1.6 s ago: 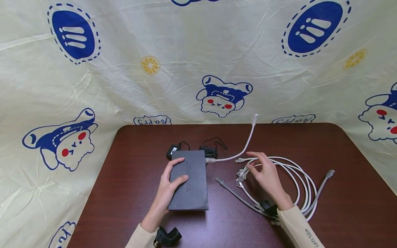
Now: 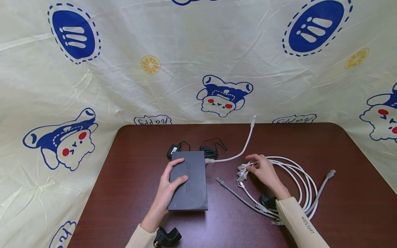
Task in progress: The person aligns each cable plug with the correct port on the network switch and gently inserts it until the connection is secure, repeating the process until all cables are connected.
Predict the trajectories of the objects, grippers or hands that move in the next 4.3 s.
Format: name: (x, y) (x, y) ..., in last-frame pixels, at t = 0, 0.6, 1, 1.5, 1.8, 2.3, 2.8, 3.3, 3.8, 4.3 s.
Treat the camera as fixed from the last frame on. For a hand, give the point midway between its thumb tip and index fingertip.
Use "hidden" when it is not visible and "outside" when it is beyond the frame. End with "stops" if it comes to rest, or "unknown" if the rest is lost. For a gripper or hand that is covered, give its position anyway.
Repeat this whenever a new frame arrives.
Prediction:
right hand: (253, 162) (254, 162) (254, 161) (256, 158) (255, 157) (250, 157) (244, 157) (238, 159) (231, 160) (226, 162)

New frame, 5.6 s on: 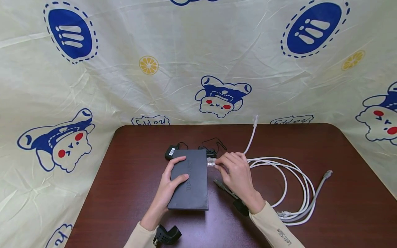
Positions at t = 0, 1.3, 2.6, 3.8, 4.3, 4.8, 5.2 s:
right hand: (221, 163) (217, 160) (237, 161) (250, 179) (243, 189) (242, 195) (242, 200)

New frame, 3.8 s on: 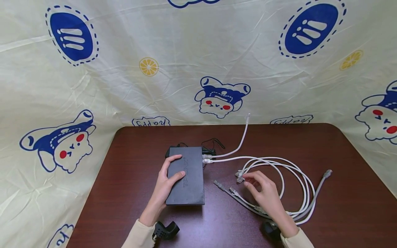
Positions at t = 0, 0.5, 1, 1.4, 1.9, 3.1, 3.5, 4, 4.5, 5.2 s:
gray ethernet cable: (296, 218) (296, 218) (286, 221) (285, 221) (286, 222) (285, 212) (283, 209) (279, 206) (276, 199) (289, 192)
right hand: (250, 179) (243, 189) (242, 195) (242, 200) (242, 196) (240, 176) (239, 174) (238, 170) stops

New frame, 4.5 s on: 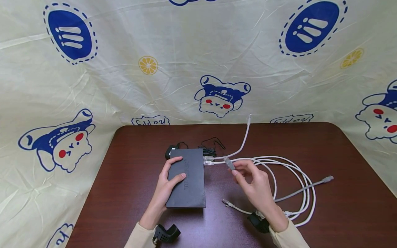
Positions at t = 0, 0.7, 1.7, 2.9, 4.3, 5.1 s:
gray ethernet cable: (277, 200) (287, 192) (288, 179) (295, 176) (287, 183) (284, 182)
right hand: (240, 168) (237, 169) (226, 165) (222, 163) (219, 165) (218, 163)

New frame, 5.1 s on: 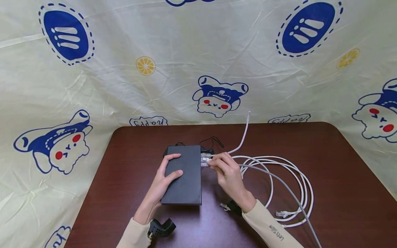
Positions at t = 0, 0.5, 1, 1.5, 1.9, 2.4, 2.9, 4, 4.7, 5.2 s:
right hand: (217, 163) (216, 163) (215, 164) (223, 166) (231, 169) (238, 174) (238, 179) (235, 183) (230, 189) (236, 183)

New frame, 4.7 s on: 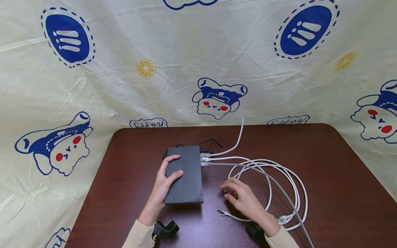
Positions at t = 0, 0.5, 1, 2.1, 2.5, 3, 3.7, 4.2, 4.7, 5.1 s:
white ethernet cable with gray plugs: (293, 185) (293, 185) (293, 185) (292, 185) (292, 185) (291, 185) (285, 186) (285, 186) (287, 186) (290, 185)
right hand: (230, 190) (236, 184) (236, 186) (227, 187) (226, 187) (228, 186) (230, 179) (230, 172) stops

